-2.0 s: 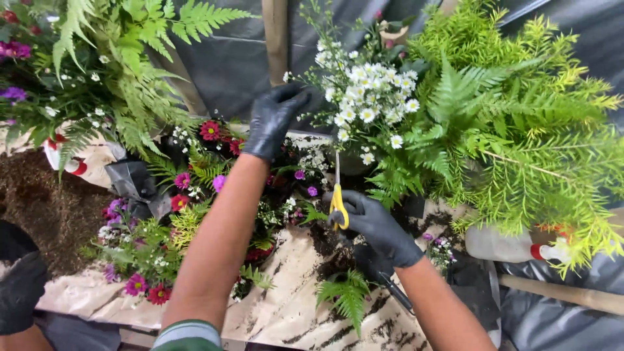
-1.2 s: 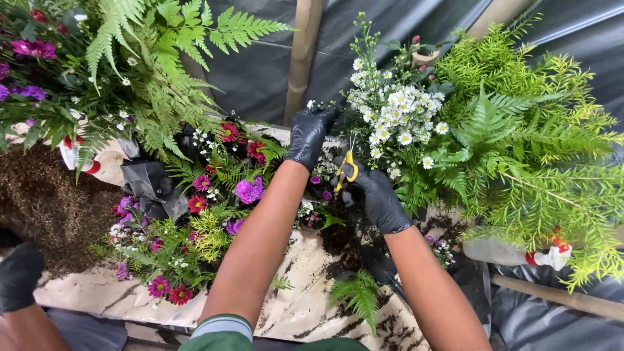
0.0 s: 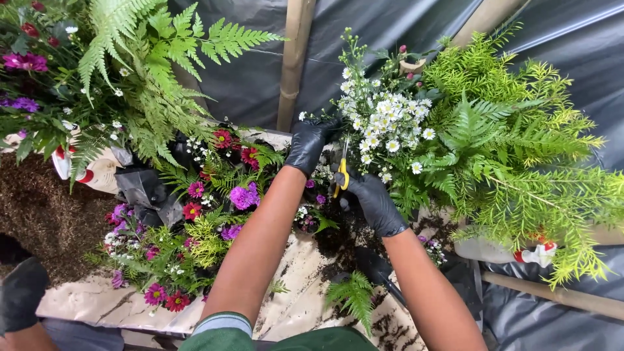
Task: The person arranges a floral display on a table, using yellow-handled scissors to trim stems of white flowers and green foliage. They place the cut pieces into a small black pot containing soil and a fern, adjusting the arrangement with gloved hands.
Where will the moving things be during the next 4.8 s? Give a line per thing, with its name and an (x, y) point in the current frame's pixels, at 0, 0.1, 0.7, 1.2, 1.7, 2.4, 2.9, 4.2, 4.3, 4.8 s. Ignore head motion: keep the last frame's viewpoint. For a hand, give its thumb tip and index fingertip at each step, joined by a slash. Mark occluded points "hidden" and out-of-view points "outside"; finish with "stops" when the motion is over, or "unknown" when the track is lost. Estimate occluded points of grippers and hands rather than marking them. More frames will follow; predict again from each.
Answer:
yellow-handled scissors: (342, 170) (343, 168) (344, 164) (343, 162) (343, 165) (342, 161) (333, 171) (331, 158) (330, 158) (325, 158)
short white daisy stem: (312, 117) (312, 118) (309, 124) (309, 131) (309, 131) (307, 132) (307, 128) (306, 122) stops
left hand: (343, 120)/(338, 123) (343, 123)/(337, 126) (344, 124)/(334, 122) (338, 133)/(323, 125) (337, 131)/(328, 130) (336, 125)/(326, 122) (333, 130)/(323, 127) (331, 117)/(321, 121) (331, 119)/(322, 125) (328, 114)/(318, 118)
right hand: (339, 177)/(339, 178) (340, 177)/(341, 177) (340, 177)/(343, 180) (338, 171)/(343, 174) (340, 162)/(328, 166) (333, 157)/(337, 162) (334, 175)/(327, 174) (334, 158)/(327, 163) (327, 156)/(321, 161) (318, 154)/(313, 159)

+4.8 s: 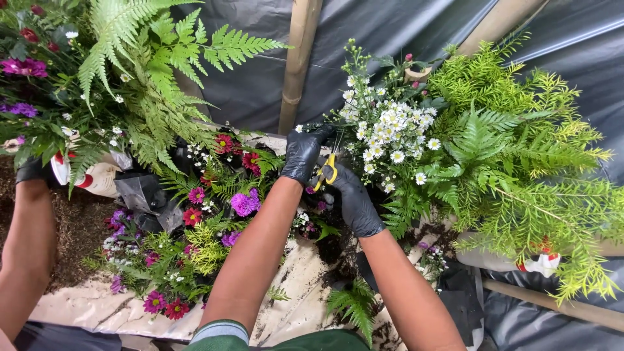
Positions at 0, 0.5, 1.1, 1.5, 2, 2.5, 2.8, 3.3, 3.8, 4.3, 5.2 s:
yellow-handled scissors: (330, 166) (336, 164) (338, 162) (338, 163) (335, 162) (335, 161) (332, 164) (323, 186) (384, 282) (411, 301) (381, 297)
short white daisy stem: (309, 128) (309, 127) (307, 129) (305, 129) (303, 127) (302, 127) (301, 130) (276, 126) (260, 163) (335, 226) (404, 339)
left hand: (333, 121)/(322, 123) (333, 128)/(325, 128) (336, 128)/(325, 129) (331, 125)/(319, 131) (328, 127)/(320, 128) (327, 134)/(316, 138) (329, 132)/(318, 131) (314, 112)/(293, 119) (303, 156)/(296, 149) (367, 235)/(365, 225) outside/(411, 341)
right hand: (323, 162)/(317, 166) (331, 164)/(326, 168) (332, 160)/(327, 162) (339, 158)/(335, 161) (332, 162)/(333, 165) (331, 163)/(337, 168) (329, 165)/(333, 167) (313, 189)/(313, 183) (382, 296)/(371, 270) (408, 314)/(422, 294) (384, 311)/(387, 306)

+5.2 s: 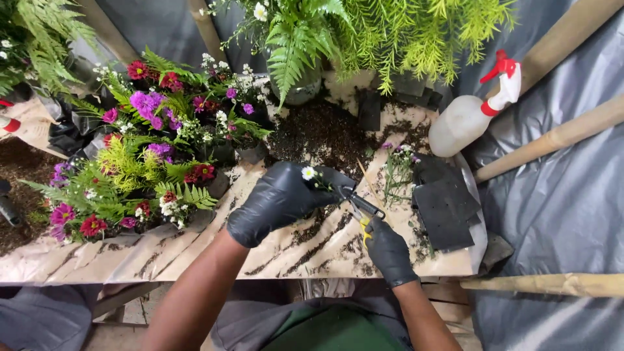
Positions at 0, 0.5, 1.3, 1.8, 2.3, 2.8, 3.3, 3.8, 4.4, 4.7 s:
short white daisy stem: (318, 179) (356, 215) (372, 211) (326, 221) (307, 220) (333, 213) (345, 205) (326, 192) stops
left hand: (356, 192)/(336, 189) (351, 231)/(345, 228) (350, 236)/(345, 225) (335, 240)/(335, 235) (319, 241)/(321, 244) (324, 233)/(322, 233) (296, 228)/(293, 224) (302, 212)/(283, 200) (302, 204)/(287, 192) (305, 210)/(287, 196)
right hand: (367, 237)/(369, 230) (350, 232)/(360, 213) (359, 215)/(365, 208) (334, 236)/(335, 227) (322, 241)/(321, 232) (328, 237)/(330, 233) (334, 220)/(336, 218) (315, 205)/(320, 201) stops

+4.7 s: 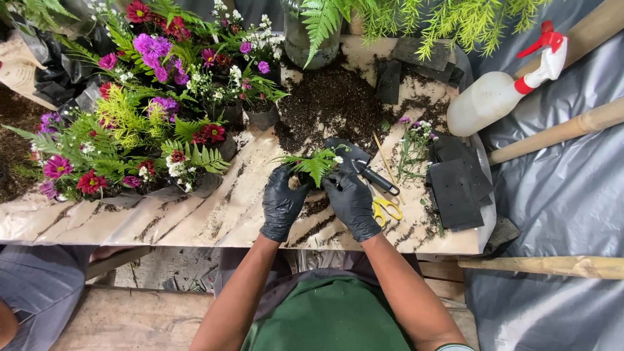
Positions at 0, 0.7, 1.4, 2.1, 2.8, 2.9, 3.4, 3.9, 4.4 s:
left hand: (315, 180)/(298, 165) (313, 176)/(301, 169) (308, 170)/(301, 168) (312, 178)/(303, 171) (310, 179)/(300, 173) (310, 178)/(299, 172) (311, 196)/(295, 179) (342, 187)/(310, 170) (343, 189)/(308, 166)
right hand: (326, 178)/(331, 174) (327, 176)/(337, 169) (320, 182)/(325, 173) (318, 182)/(325, 173) (318, 182)/(323, 173) (316, 183)/(323, 174) (333, 194)/(336, 185) (342, 215)/(341, 205) (390, 196)/(393, 195)

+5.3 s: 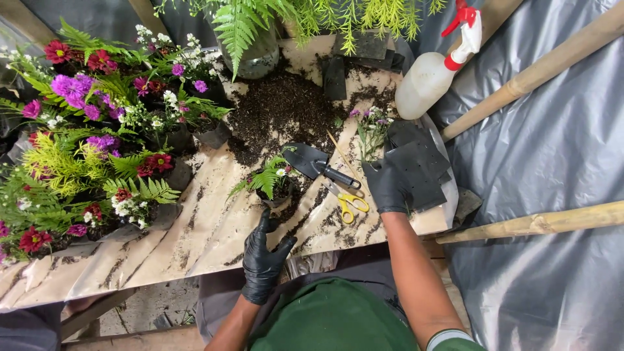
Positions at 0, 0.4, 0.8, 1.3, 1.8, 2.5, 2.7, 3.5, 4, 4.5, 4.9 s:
branched sprig of small white flowers: (372, 134) (372, 134) (372, 130) (381, 138) (375, 152) (351, 125) (357, 128) (417, 132) (414, 134) (408, 140) (400, 140)
left hand: (292, 237)/(264, 213) (297, 243)/(277, 219) (304, 246)/(290, 224) (333, 226)/(328, 210) (365, 180)/(364, 177) (369, 166)/(361, 163) (376, 170)/(368, 165) (362, 181)/(358, 173) (358, 194)/(355, 186) stops
right hand: (364, 163)/(369, 171) (376, 166)/(368, 170) (364, 147)/(371, 150) (378, 151)/(378, 151) (374, 172)/(378, 170) (378, 183)/(372, 180) (361, 189)/(361, 185) (381, 184)/(379, 189) (382, 188)/(378, 190) stops

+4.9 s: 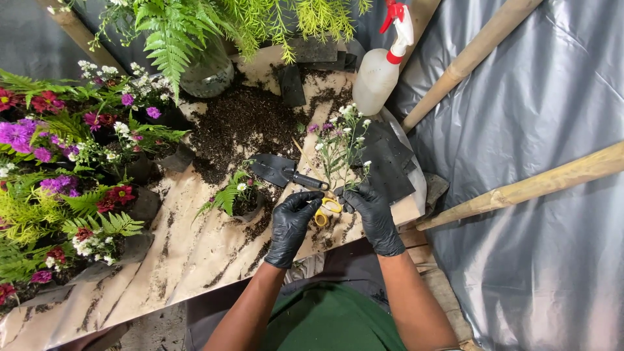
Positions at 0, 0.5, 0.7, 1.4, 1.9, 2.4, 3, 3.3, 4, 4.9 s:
branched sprig of small white flowers: (351, 139) (351, 140) (359, 133) (339, 127) (349, 124) (329, 145) stops
left hand: (326, 199)/(323, 192) (328, 206)/(326, 200) (325, 210)/(323, 205) (316, 230)/(315, 224) (308, 232)/(309, 228) (309, 231)/(309, 227) (311, 228)/(310, 225) (305, 229)/(310, 224) (313, 220)/(318, 213) outside
right hand: (345, 190)/(341, 191) (345, 191)/(343, 191) (348, 177)/(350, 175) (350, 167)/(352, 169) (364, 160)/(366, 160) (345, 171)/(347, 169) (320, 219)/(325, 200) (324, 221)/(332, 197) (332, 228)/(338, 207) (342, 225)/(335, 208)

